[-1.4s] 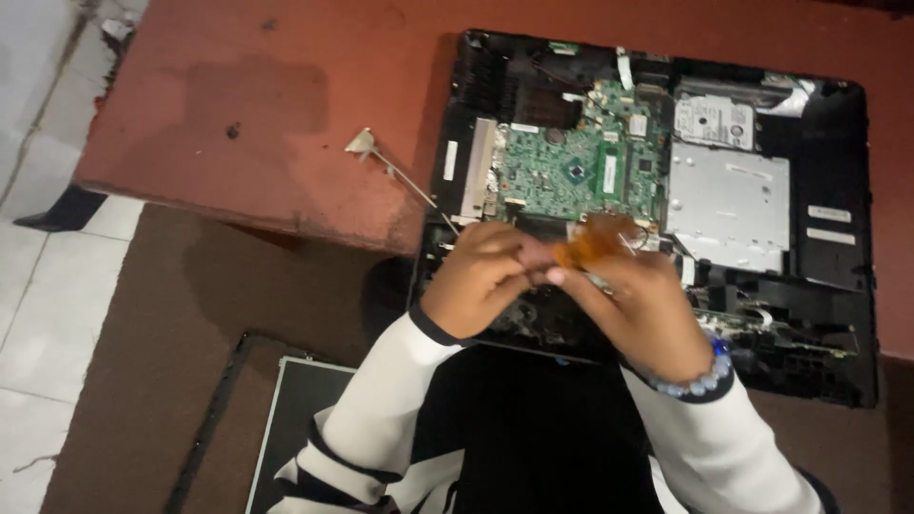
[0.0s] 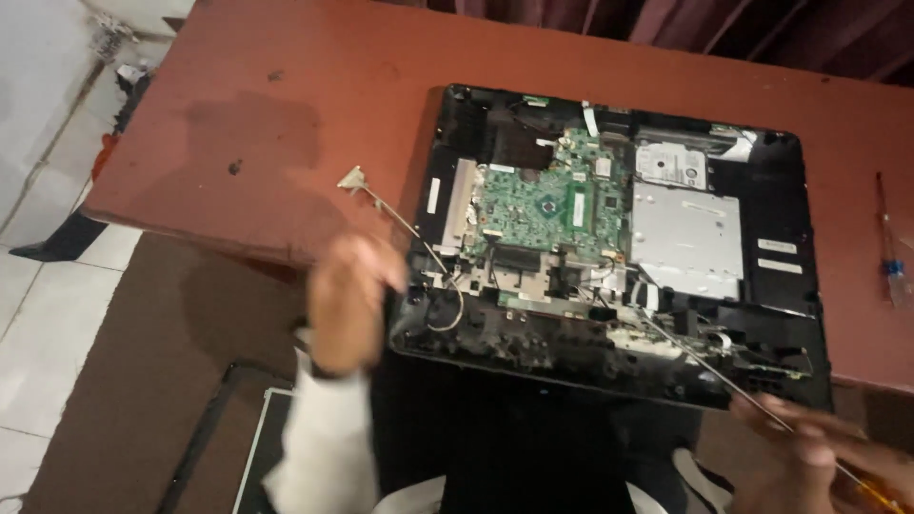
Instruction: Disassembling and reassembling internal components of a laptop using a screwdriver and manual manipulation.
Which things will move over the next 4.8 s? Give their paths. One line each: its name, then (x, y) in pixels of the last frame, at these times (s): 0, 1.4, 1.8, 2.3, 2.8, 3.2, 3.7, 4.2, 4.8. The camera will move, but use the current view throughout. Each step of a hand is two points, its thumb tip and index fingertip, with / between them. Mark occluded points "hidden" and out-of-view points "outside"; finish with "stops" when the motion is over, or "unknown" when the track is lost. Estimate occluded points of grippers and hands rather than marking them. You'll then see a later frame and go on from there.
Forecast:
orange-handled screwdriver: (783, 424) outside outside (862, 440) (703, 250) (694, 247) (689, 251) (677, 254) (668, 250)
left hand: (372, 249)/(390, 284) (636, 395)/(641, 413) (646, 410)/(650, 430) (661, 365)/(655, 347) (610, 291)/(611, 292) (610, 294)/(609, 294) (604, 291)/(607, 295) (623, 288)/(618, 295) (621, 294)/(619, 283)
right hand: (825, 428)/(784, 411) outside outside (740, 404)/(731, 385) (644, 273)/(654, 266) (639, 269)/(649, 263) (652, 284)/(637, 258) (631, 271)/(639, 265) (620, 270)/(643, 262)

